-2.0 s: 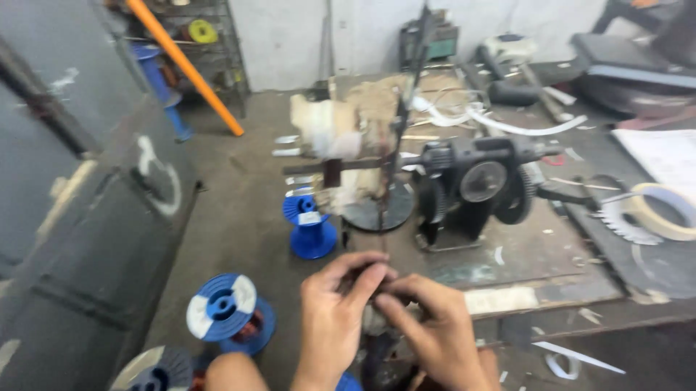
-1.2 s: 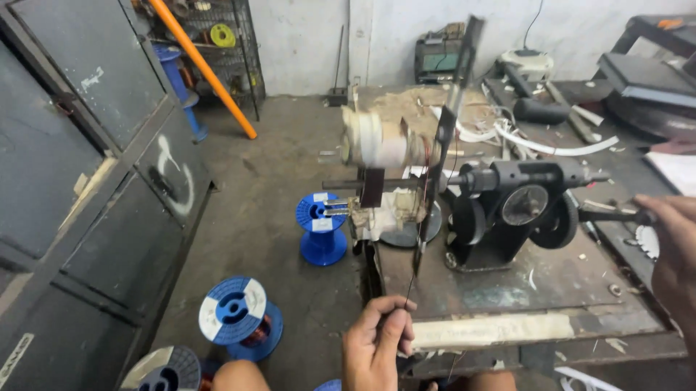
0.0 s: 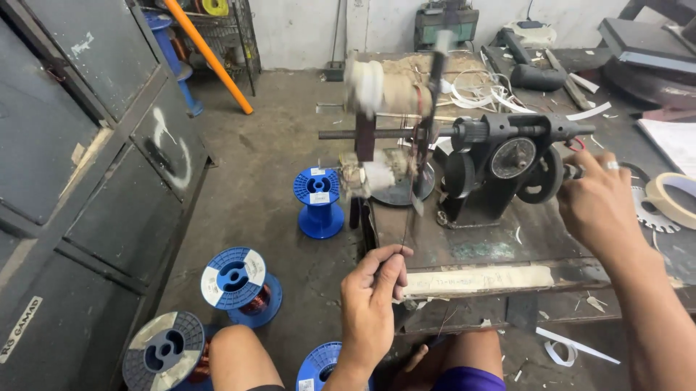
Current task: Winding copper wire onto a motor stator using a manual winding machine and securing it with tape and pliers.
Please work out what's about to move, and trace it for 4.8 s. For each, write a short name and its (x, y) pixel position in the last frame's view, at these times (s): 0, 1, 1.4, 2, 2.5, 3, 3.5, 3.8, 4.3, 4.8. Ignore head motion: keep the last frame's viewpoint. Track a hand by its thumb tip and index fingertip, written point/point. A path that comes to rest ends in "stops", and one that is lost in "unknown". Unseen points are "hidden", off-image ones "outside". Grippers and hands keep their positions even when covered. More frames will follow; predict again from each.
black metal crank handle: (572, 172) (589, 148) (574, 147) (571, 166) (572, 175) (579, 189) (594, 179) (590, 151) (569, 166) (593, 185)
tape-wrapped coil former with metal bar: (386, 130) (387, 135) (382, 142) (385, 138) (375, 137) (379, 123) (375, 143) (378, 147) (381, 144) (380, 136)
right hand: (566, 192)/(567, 194) (626, 134)/(626, 125) (588, 130)/(580, 121) (576, 177)/(554, 156) (559, 206)/(552, 193) (599, 229)/(591, 209) (635, 190)/(628, 179) (629, 142)/(621, 132) (570, 170)/(556, 160) (626, 202)/(622, 185)

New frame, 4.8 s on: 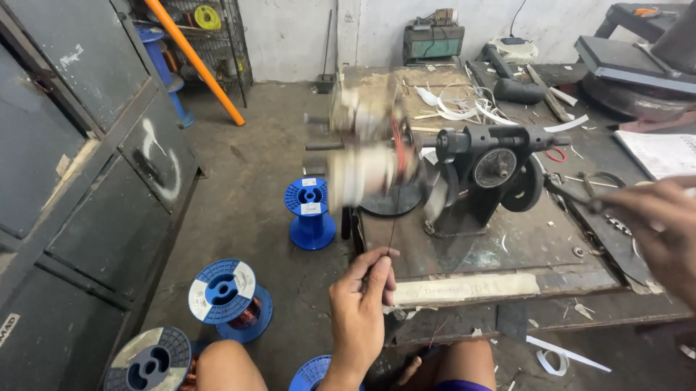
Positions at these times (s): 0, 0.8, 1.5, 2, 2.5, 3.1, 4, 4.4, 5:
black metal crank handle: (572, 194) (543, 198) (557, 167) (573, 191) (555, 169) (572, 198) (549, 176) (561, 199) (556, 169)
tape-wrapped coil former with metal bar: (368, 147) (366, 134) (363, 133) (366, 151) (371, 136) (368, 148) (355, 145) (357, 134) (351, 127)
right hand: (605, 210)/(600, 194) (554, 228)/(546, 212) (556, 149)/(557, 144) (606, 208)/(603, 195) (550, 153)/(551, 143) (603, 211)/(597, 202) (551, 178)/(535, 163) (599, 226)/(577, 214) (553, 141)/(552, 138)

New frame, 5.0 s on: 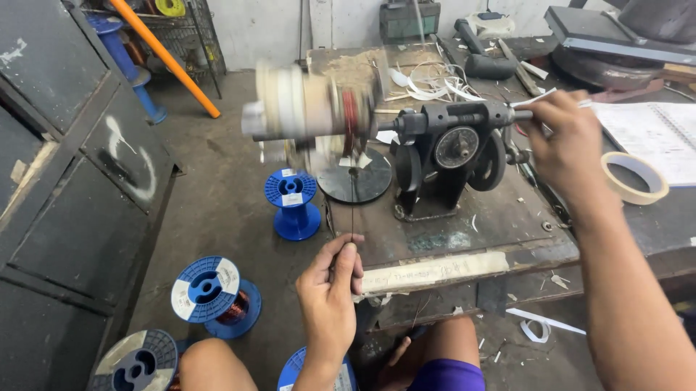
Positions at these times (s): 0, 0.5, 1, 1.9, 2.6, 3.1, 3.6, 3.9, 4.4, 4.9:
black metal crank handle: (523, 147) (518, 182) (522, 134) (535, 147) (519, 181) (526, 135) (518, 140) (517, 140) (523, 141) (521, 151)
tape-wrapped coil former with metal bar: (315, 114) (324, 132) (328, 124) (322, 133) (326, 136) (330, 124) (327, 136) (328, 134) (325, 135) (319, 118)
left hand: (349, 247)/(365, 241) (348, 249)/(365, 243) (349, 248)/(366, 242) (350, 249)/(366, 242) (349, 251)/(366, 244) (349, 250)/(366, 243) (353, 258)/(370, 263) (352, 260)/(369, 266) (351, 262)/(369, 266) (348, 262)/(365, 259)
right hand: (519, 118)/(518, 115) (522, 210)/(523, 194) (545, 113)/(552, 105) (567, 138)/(570, 126) (526, 212)/(528, 199) (544, 118)/(547, 106) (525, 120)/(518, 110) (524, 118)/(518, 109) (535, 126)/(520, 117) (539, 137)/(517, 133)

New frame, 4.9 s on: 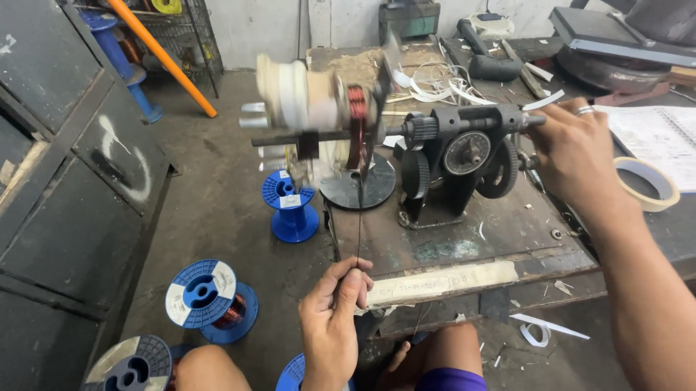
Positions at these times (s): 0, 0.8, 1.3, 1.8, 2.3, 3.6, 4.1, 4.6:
black metal crank handle: (530, 155) (527, 164) (529, 173) (535, 187) (551, 163) (528, 162) (528, 163) (524, 174)
tape-wrapped coil former with metal bar: (321, 119) (329, 122) (321, 137) (321, 122) (317, 119) (325, 123) (326, 118) (321, 143)
right hand: (549, 141)/(526, 137) (526, 170)/(515, 162) (525, 214)/(518, 195) (562, 217)/(551, 204) (593, 161)/(571, 150) (530, 164)/(513, 157) (518, 175)/(517, 171) (514, 203)/(523, 200)

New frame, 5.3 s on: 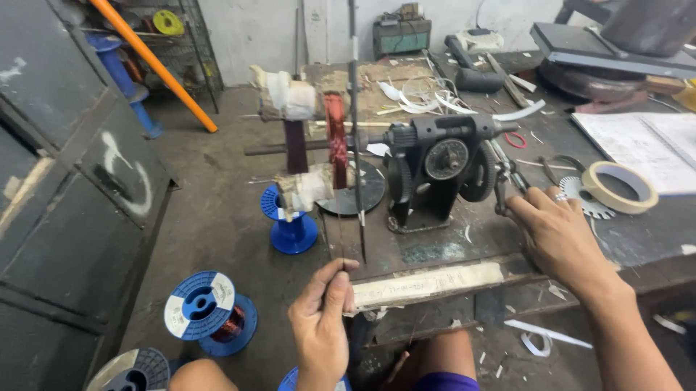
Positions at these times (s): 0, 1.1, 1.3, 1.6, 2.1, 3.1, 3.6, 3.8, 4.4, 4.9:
black metal crank handle: (502, 189) (498, 175) stops
thin copper wire strand: (340, 234) (356, 244) (362, 209) (333, 119) (285, 88) (306, 158) (319, 185) (330, 185) (322, 210) (317, 237)
left hand: (341, 275)/(356, 267) (356, 311)/(371, 300) (355, 319)/(370, 303) (304, 163)/(244, 60) (301, 131)/(304, 77) (306, 198)/(325, 197) (315, 207)/(329, 214) (324, 214)/(339, 225) (329, 239)/(349, 242) (325, 267)/(342, 281)
right hand: (518, 219)/(512, 213) (430, 227)/(411, 199) (379, 203)/(363, 172) (371, 141)/(347, 94) (292, 53)/(265, 27) (343, 367)/(340, 326) unknown

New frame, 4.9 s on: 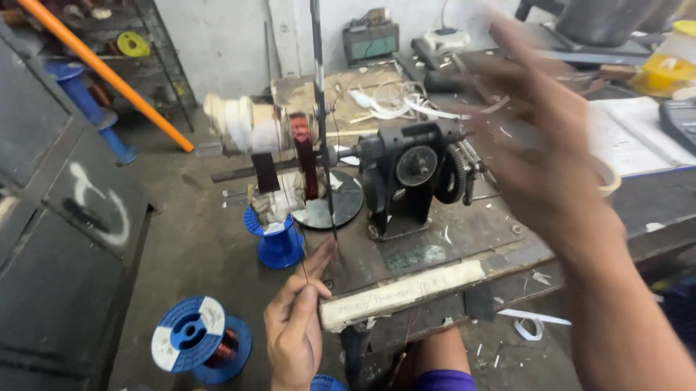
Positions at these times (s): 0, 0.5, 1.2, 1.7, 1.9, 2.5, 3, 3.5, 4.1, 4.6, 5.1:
black metal crank handle: (470, 182) (470, 182) (478, 193) (482, 186) (486, 183) (489, 181) (479, 148) (476, 148) (479, 190) (470, 143) (471, 178)
tape-wrapped coil former with metal bar: (274, 161) (274, 161) (283, 169) (277, 157) (277, 163) (279, 164) (284, 167) (294, 160) (290, 167) (286, 150) (287, 150)
thin copper wire strand: (300, 255) (304, 253) (312, 266) (309, 263) (310, 261) (315, 263) (321, 258) (316, 253) stops
left hand: (311, 285)/(330, 297) (312, 291)/(331, 301) (317, 306)/(334, 323) (317, 308)/(331, 328) (320, 310)/(338, 325) (323, 309)/(336, 330) (322, 310)/(340, 326) (322, 311)/(339, 330) stops
right hand: (461, 117)/(488, 47) (488, 213)/(485, 194) (503, 209)/(494, 198) (529, 192)/(510, 190) (531, 184)/(514, 180) (541, 180)/(518, 178) (528, 141)/(510, 129) (488, 136)/(477, 128) (511, 220)/(491, 199) (504, 120)/(503, 118) (482, 208)/(478, 197)

